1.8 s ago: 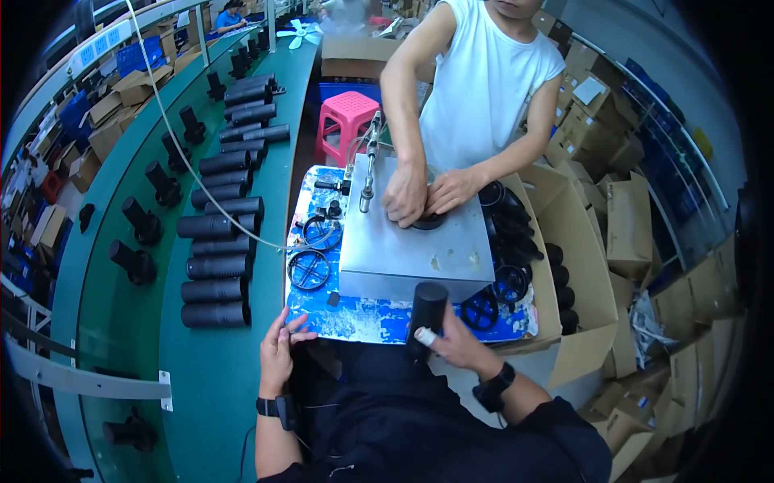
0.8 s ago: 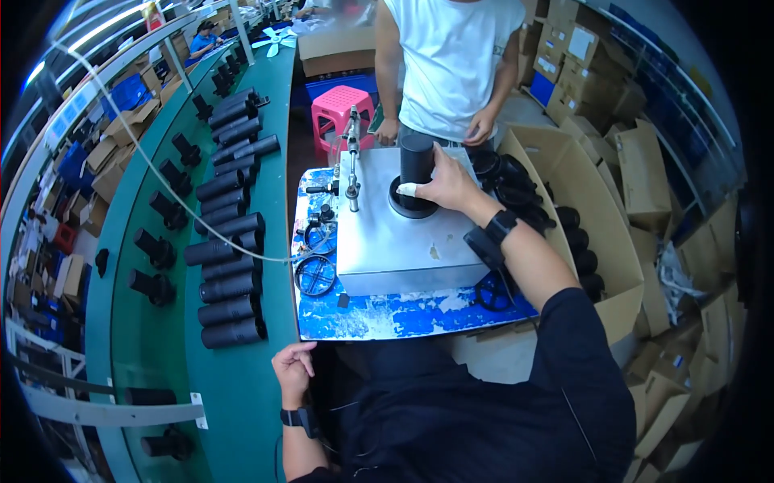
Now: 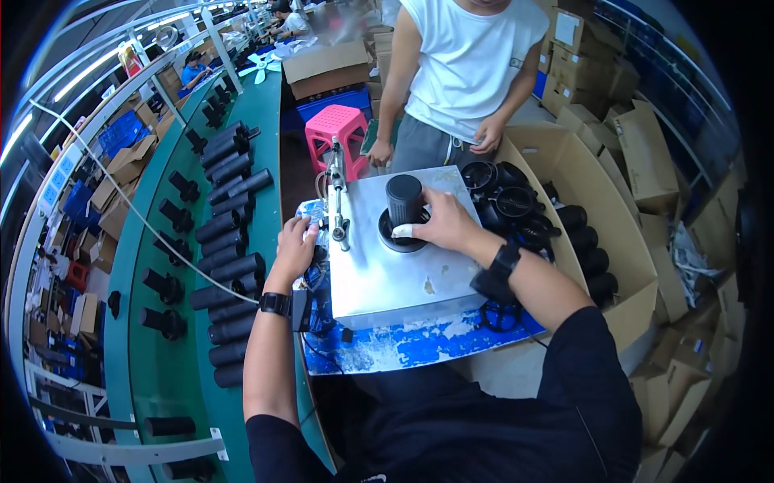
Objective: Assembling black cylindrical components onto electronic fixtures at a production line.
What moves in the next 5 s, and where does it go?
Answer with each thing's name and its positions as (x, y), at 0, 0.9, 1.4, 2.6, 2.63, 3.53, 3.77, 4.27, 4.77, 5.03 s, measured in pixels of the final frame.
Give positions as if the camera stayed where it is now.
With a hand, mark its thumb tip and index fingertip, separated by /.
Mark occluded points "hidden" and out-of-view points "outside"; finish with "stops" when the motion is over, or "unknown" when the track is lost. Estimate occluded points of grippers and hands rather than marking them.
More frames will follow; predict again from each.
black cylindrical tube: (405, 205) (434, 147) (283, 443) (157, 331) stops
black cylindrical tube: (171, 426) (171, 426) (171, 426) (185, 382) (189, 378) (378, 346) (376, 338) stops
left hand: (310, 225)/(306, 221) (315, 424)/(295, 406) (373, 451)/(357, 454) (171, 375)/(157, 367) (174, 374)/(158, 366) (332, 353)/(338, 347) (319, 354)/(325, 346) (311, 352)/(316, 347) stops
right hand: (397, 237)/(403, 206) (407, 230)/(395, 156) (336, 423)/(323, 426) (369, 354)/(366, 350) (369, 356)/(365, 350) (382, 364)/(373, 331) (378, 368)/(371, 335) (374, 372)/(370, 338) stops

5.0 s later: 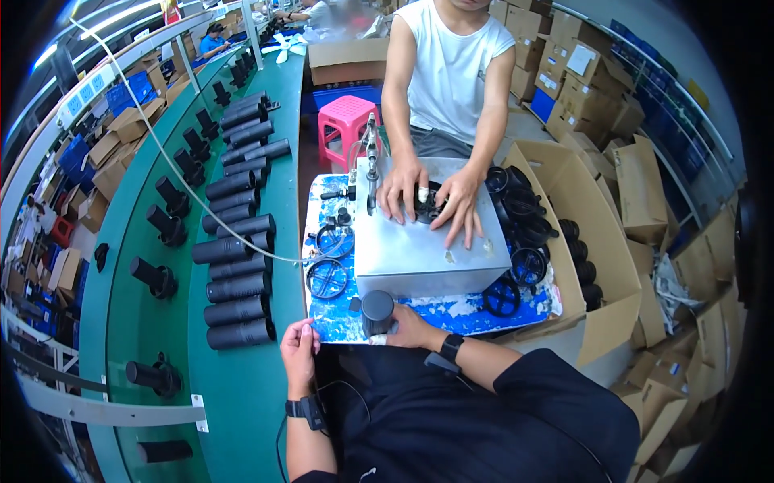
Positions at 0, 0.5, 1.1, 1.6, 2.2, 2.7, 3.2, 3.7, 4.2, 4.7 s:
black cylindrical tube: (377, 312) (379, 313) (380, 315) (379, 317) (463, 177) (437, 175) (431, 178) (435, 180) (433, 181) (546, 86)

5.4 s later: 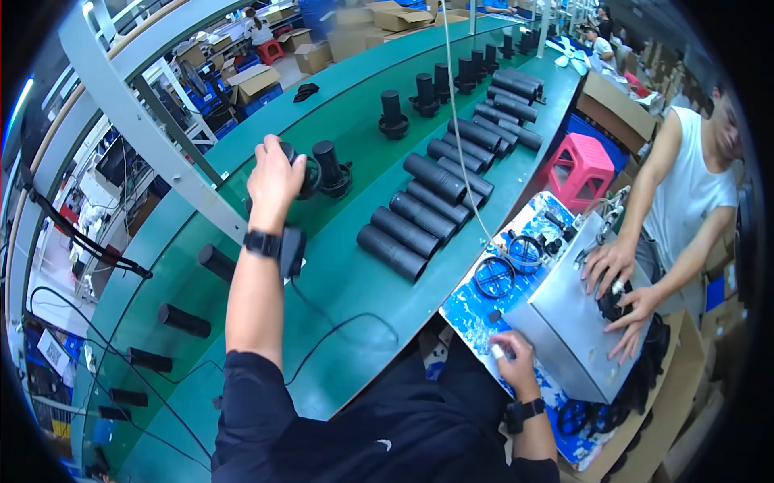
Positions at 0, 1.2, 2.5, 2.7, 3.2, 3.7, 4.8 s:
black cylindrical tube: (291, 164) (330, 164) stops
black cylindrical tube: (218, 262) (508, 345) (659, 295) (651, 291) (638, 287) (636, 288) (322, 184)
left hand: (305, 159)/(278, 143) (508, 361)/(527, 302) (456, 319)/(461, 316) (455, 319)/(460, 317) (469, 307)/(473, 304) (560, 213)/(554, 202) (328, 184)/(308, 160)
right hand: (494, 346)/(495, 338) (470, 359)/(510, 319) (651, 289)/(661, 281) (636, 287)/(649, 280) (612, 305)/(626, 286) (610, 299)/(631, 281) (488, 352)/(493, 338)

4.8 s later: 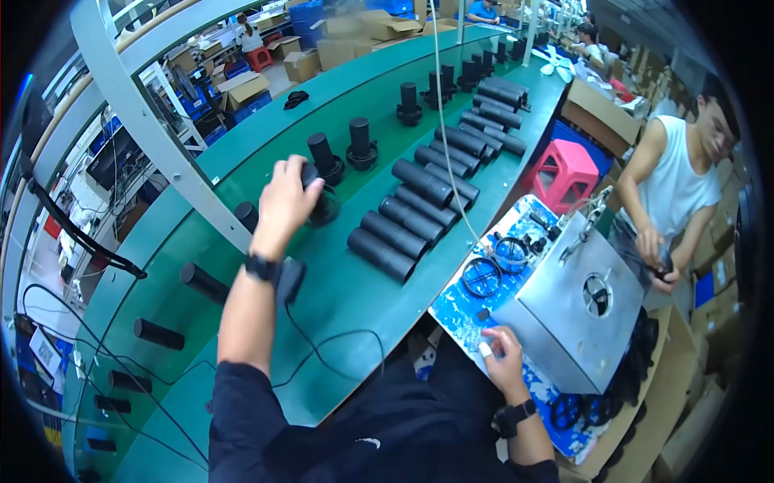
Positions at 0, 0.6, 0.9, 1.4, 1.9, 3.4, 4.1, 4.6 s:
black cylindrical tube: (313, 187) (288, 179) stops
black cylindrical tube: (249, 217) (240, 210) (461, 254) (522, 365) (526, 377) (631, 298) (615, 306) (645, 300)
left hand: (319, 187)/(300, 164) (268, 211)/(258, 186) (419, 244)/(416, 199) (458, 295)/(463, 295) (452, 300)/(457, 301) (590, 302)/(591, 295) (587, 304)/(591, 302) (589, 305)/(591, 305)
right hand: (478, 348)/(482, 335) (477, 351)/(476, 346) (472, 335)/(493, 303) (500, 388)/(526, 352) (500, 381)/(530, 360) (613, 324)/(629, 283) (606, 334)/(612, 297) (637, 298)/(640, 276)

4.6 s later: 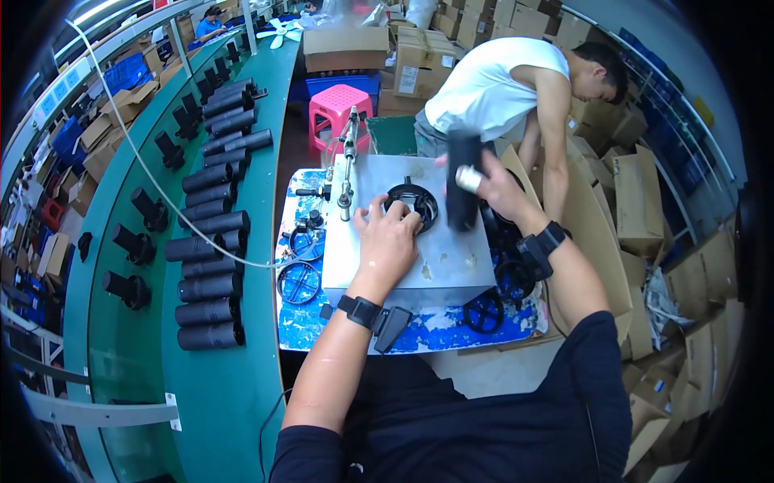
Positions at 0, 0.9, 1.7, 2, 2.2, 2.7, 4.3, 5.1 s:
black cylindrical tube: (463, 181) (416, 180) (416, 184) (417, 183) (419, 186) (427, 179) (107, 300) (107, 300)
black cylindrical tube: (136, 382) (136, 382) (136, 382) (136, 382) (136, 382) (136, 382) (124, 355) (386, 322)
left hand: (414, 227)/(416, 225) (351, 249)/(353, 238) (300, 198)/(297, 194) (303, 197)/(298, 189) (309, 191)/(302, 179) (281, 216)/(268, 192) (121, 333)/(102, 320) (318, 321)/(309, 303)
right hand: (452, 187)/(444, 163) (398, 200)/(427, 167) (406, 215)/(416, 174) (406, 208)/(419, 174) (407, 207)/(419, 177) (425, 181)/(438, 153) (357, 346)/(348, 341) (374, 350)/(376, 315)

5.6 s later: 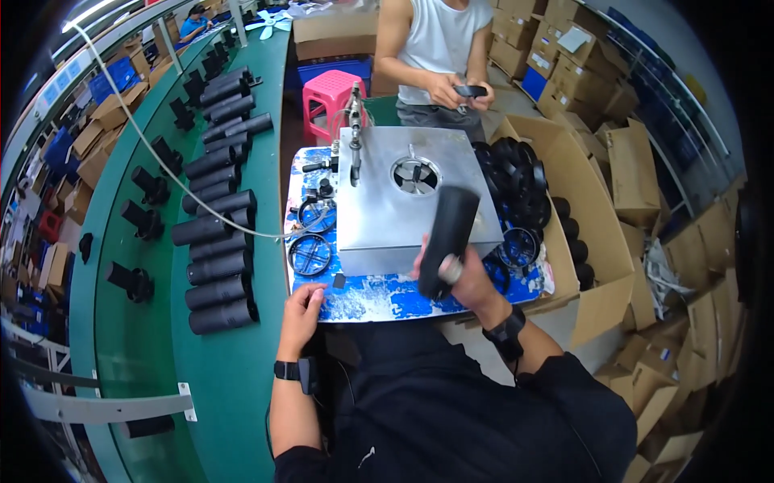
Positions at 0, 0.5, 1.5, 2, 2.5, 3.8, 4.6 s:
black cylindrical tube: (447, 242) (411, 295) (412, 293) (413, 293) (412, 300) (425, 145) (428, 142)
left hand: (319, 291)/(324, 288) (322, 295)/(326, 290) (324, 295)/(327, 290) (324, 296)/(327, 290) (323, 296)/(326, 291) (319, 293)/(322, 288) (306, 169)/(301, 167)
right hand: (441, 266)/(423, 241) (403, 318)/(401, 287) unknown

